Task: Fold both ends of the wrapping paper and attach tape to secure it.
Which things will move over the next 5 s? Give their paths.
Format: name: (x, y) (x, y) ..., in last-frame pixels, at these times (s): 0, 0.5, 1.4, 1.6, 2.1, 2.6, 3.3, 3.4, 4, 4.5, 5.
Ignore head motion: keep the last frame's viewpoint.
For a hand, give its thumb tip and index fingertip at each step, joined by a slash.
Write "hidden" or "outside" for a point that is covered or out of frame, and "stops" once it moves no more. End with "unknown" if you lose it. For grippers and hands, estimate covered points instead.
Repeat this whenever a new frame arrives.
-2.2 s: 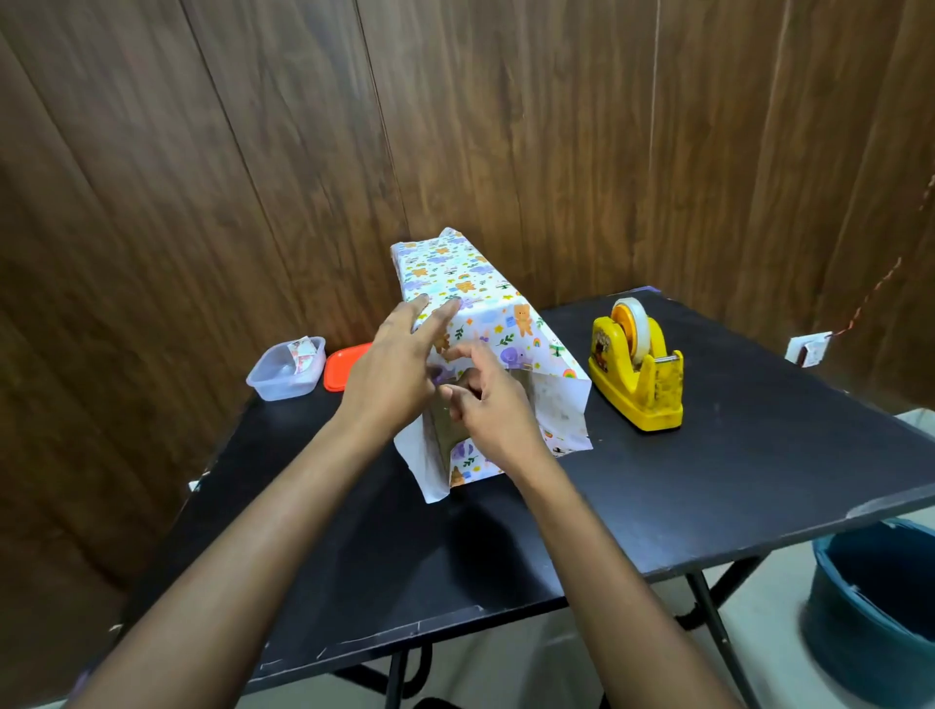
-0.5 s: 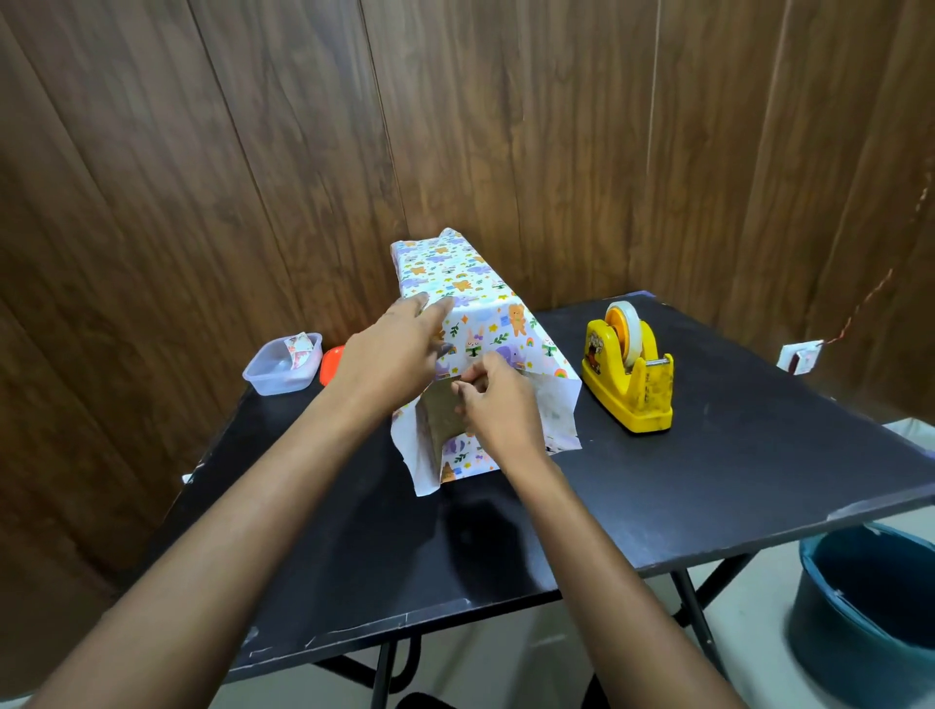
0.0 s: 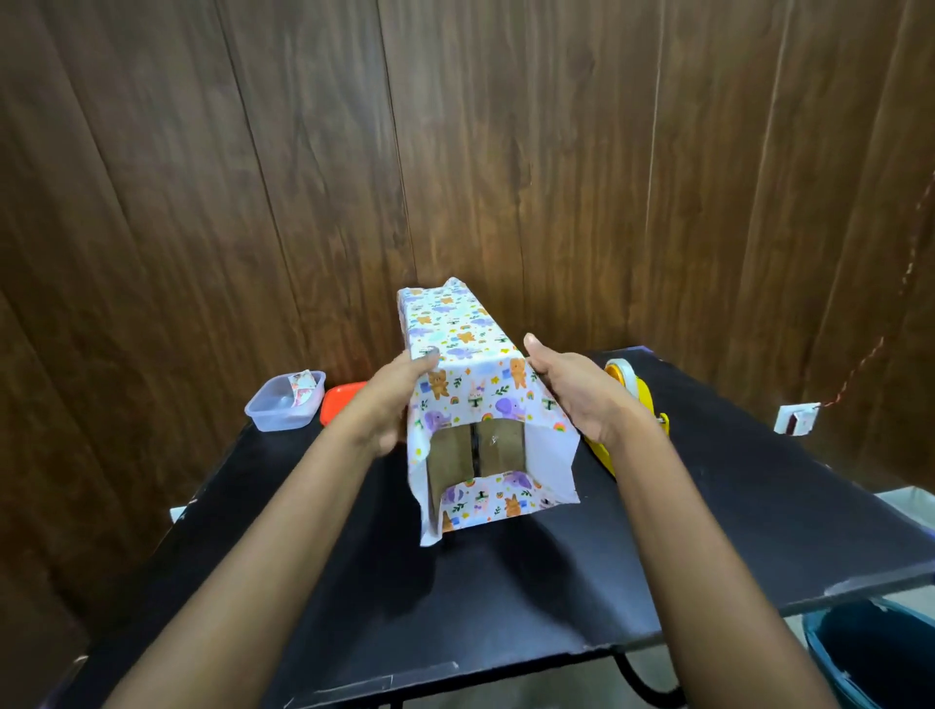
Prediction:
box wrapped in animal-print paper: (473, 392) (503, 440) (468, 425) (468, 425) (467, 424) (468, 422) (469, 422) (466, 412) (469, 417) stops
left hand: (442, 353)/(452, 352) (431, 507)/(443, 487) (366, 437)/(368, 449) (379, 449)/(392, 471) (413, 463)/(418, 464) (408, 454)/(414, 458) (441, 433)/(405, 426) (512, 439)/(494, 427) (509, 471)/(531, 455) (531, 477)/(533, 466) (534, 482)/(542, 465)
right hand: (520, 341)/(500, 388) (417, 422)/(434, 448) (576, 395)/(578, 440) (571, 412)/(565, 449) (537, 430)/(531, 442) (544, 425)/(536, 446) (554, 411)/(546, 456) (535, 413)/(552, 451) (543, 439)/(546, 455) (546, 448)/(545, 458) (557, 425)/(549, 447)

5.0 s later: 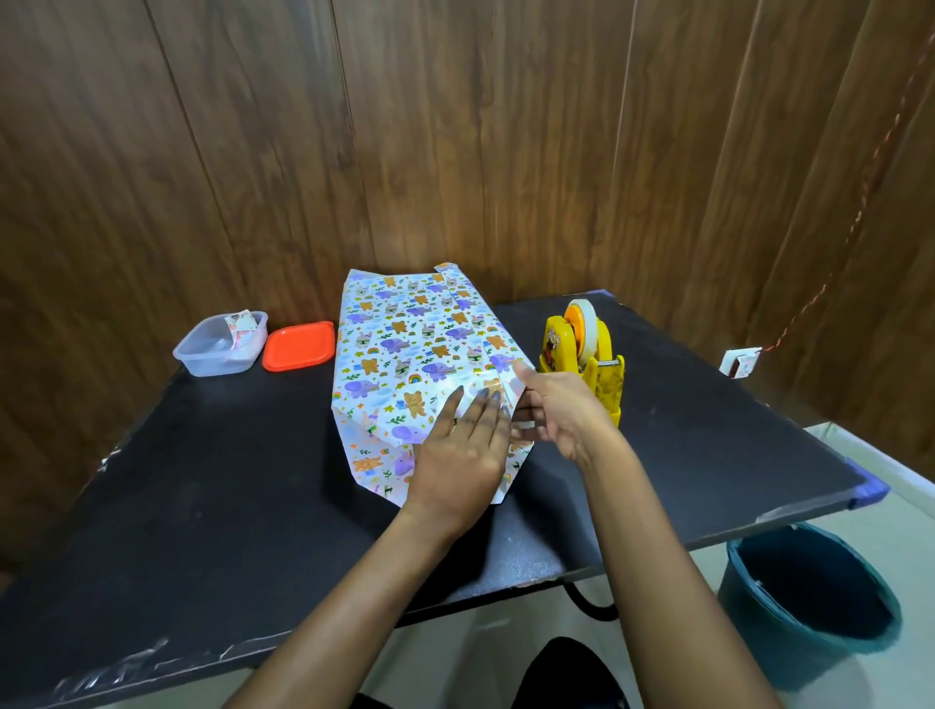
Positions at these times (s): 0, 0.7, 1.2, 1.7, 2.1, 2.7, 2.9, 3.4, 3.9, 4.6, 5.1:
left hand: (487, 426)/(496, 409) (354, 398)/(361, 402) (347, 400)/(355, 425) (365, 412)/(358, 417) (364, 415)/(363, 425) (367, 418)/(369, 435) (357, 421)/(361, 431) (366, 416)/(369, 440) (376, 432)/(330, 408) (375, 404)/(454, 384) (387, 403)/(467, 383)
right hand: (513, 368)/(504, 391) (503, 366)/(497, 384) (505, 368)/(499, 384) (506, 379)/(499, 394) (495, 384)/(490, 403) (489, 390)/(487, 398) (489, 390)/(488, 398) (488, 400)/(486, 406) (489, 394)/(495, 413) (490, 391)/(503, 409) (478, 397)/(513, 374)

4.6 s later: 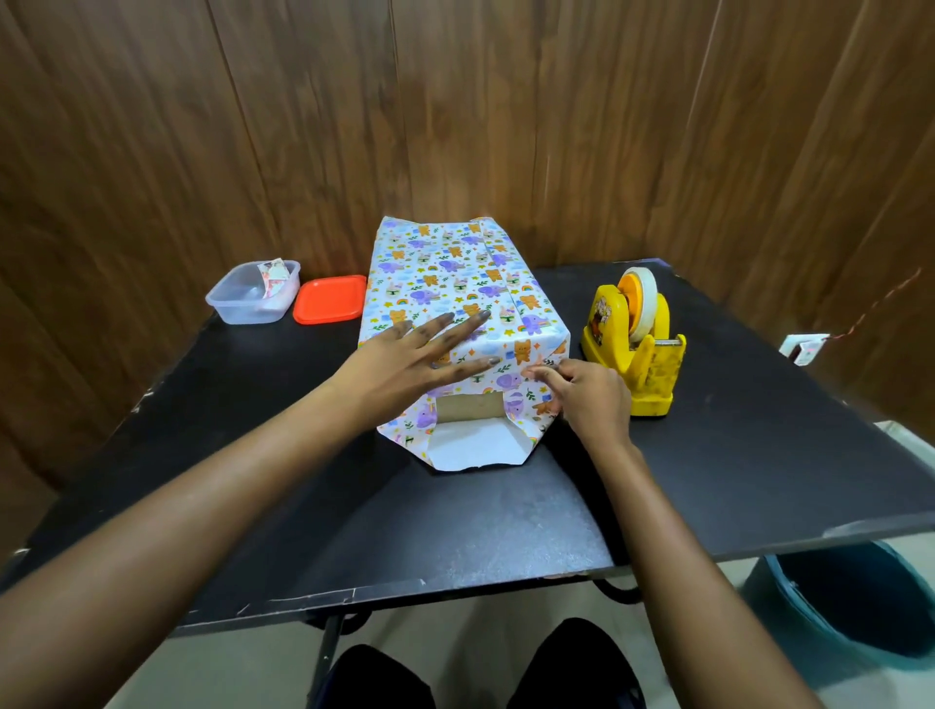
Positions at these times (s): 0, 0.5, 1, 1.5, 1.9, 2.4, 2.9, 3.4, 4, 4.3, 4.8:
left hand: (405, 367)/(492, 353) (419, 367)/(507, 353) (407, 408)/(498, 388) (439, 400)/(504, 384) (431, 400)/(505, 387) (434, 398)/(508, 388) (437, 400)/(511, 388) (431, 398)/(508, 386) (433, 402)/(507, 389) (443, 399)/(509, 387) (443, 398)/(508, 386)
right hand: (529, 363)/(541, 382) (517, 368)/(555, 345) (539, 393)/(554, 363) (551, 385)/(569, 334) (647, 323)/(661, 333) (664, 332)/(657, 335) (663, 346)/(644, 368) (664, 348)/(644, 365) (546, 414)/(542, 426) (503, 423)/(505, 424) (487, 416)/(489, 423)

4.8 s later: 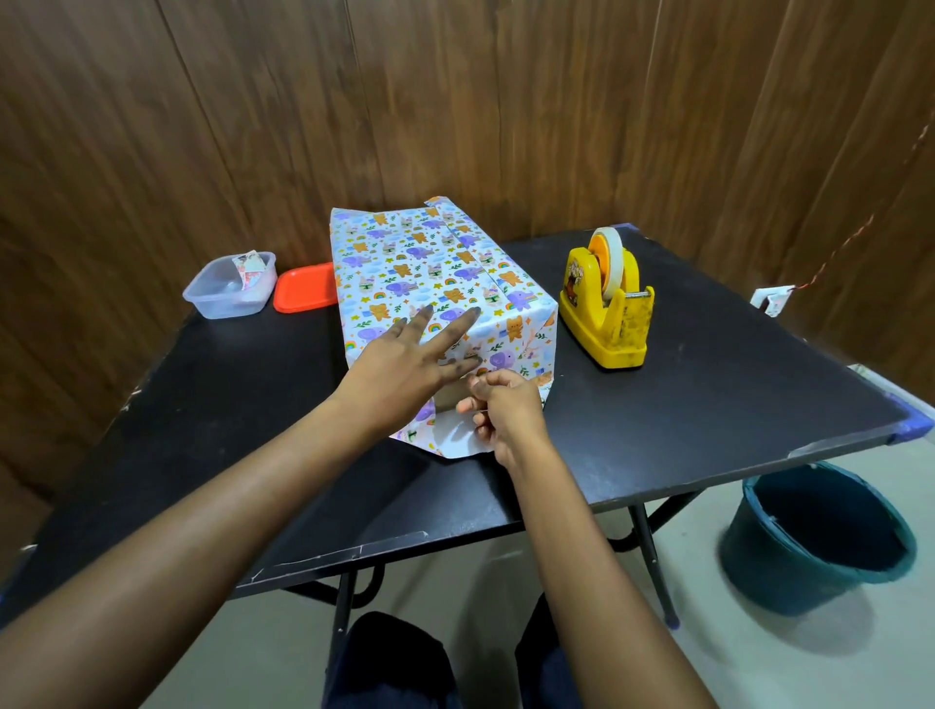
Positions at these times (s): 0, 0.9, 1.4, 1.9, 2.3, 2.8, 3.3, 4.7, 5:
left hand: (429, 365)/(489, 348) (436, 365)/(491, 356) (431, 367)/(485, 356) (465, 375)/(467, 367) (594, 308)/(587, 315) (587, 288)/(597, 279) (530, 299)/(541, 282) (527, 331)/(530, 279) (526, 324)/(532, 275)
right hand: (473, 381)/(475, 386) (492, 368)/(510, 367) (476, 378)/(516, 371) (559, 327)/(571, 349) (613, 284)/(621, 293) (636, 299)/(639, 309) (635, 292)/(632, 317) (535, 358)/(537, 363) (517, 357)/(516, 368)

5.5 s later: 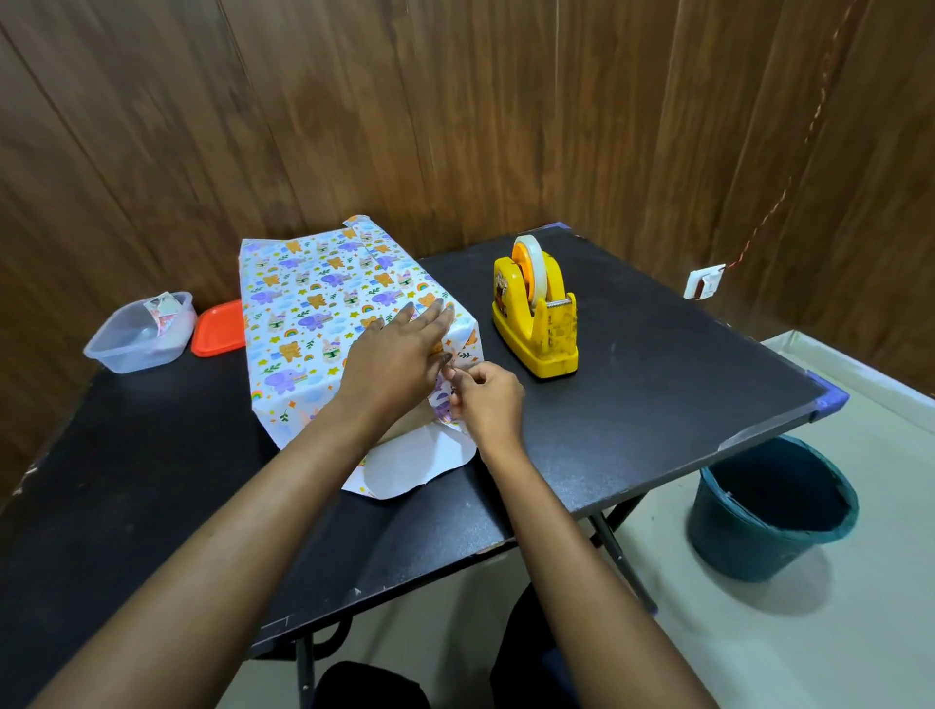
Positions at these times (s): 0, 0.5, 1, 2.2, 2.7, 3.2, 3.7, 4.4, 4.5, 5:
left hand: (449, 344)/(450, 295) (458, 352)/(451, 294) (438, 352)/(450, 293) (301, 343)/(316, 310) (315, 405)/(305, 343) (322, 410)/(313, 360) (329, 434)/(330, 391) (348, 497)/(351, 463) (342, 501)/(347, 480) (318, 478)/(300, 466)
right hand: (446, 366)/(451, 386) (446, 363)/(477, 392) (464, 389)/(492, 387) (546, 276)/(548, 279) (555, 299)/(552, 316) (557, 309)/(554, 328) (525, 345)/(510, 374) (492, 391)/(483, 387) (486, 404)/(478, 382) (486, 402)/(463, 396)

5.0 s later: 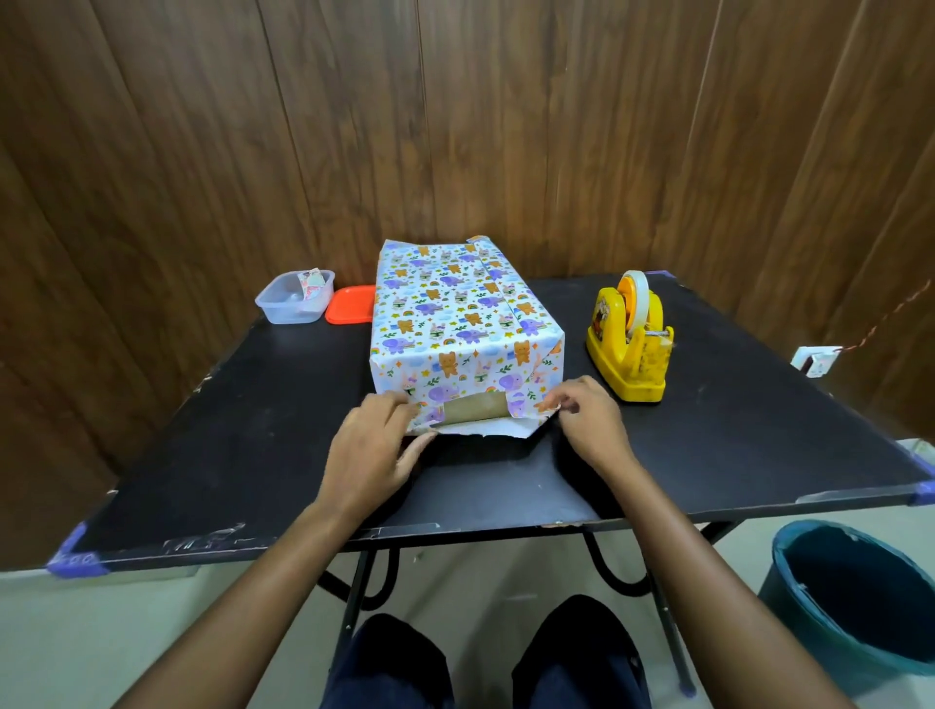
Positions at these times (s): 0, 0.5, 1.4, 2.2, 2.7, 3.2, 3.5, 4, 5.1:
box wrapped in animal-print paper: (462, 325) (460, 333) (486, 320) (484, 327) (481, 321) (475, 318) stops
left hand: (424, 428)/(409, 417) (390, 342)/(381, 348) (428, 425)/(453, 411) (431, 346)/(441, 376) (419, 363)/(427, 359) (392, 347)/(397, 359) (397, 354)/(399, 357) (422, 380)/(419, 381) (417, 371)/(394, 318)
right hand: (569, 408)/(549, 398) (575, 356)/(555, 381) (405, 329)/(429, 324) (578, 319)/(582, 364) (563, 334)/(552, 354) (568, 319)/(556, 346) (557, 330)/(551, 346) (529, 367)/(534, 371) (529, 363)/(541, 374)

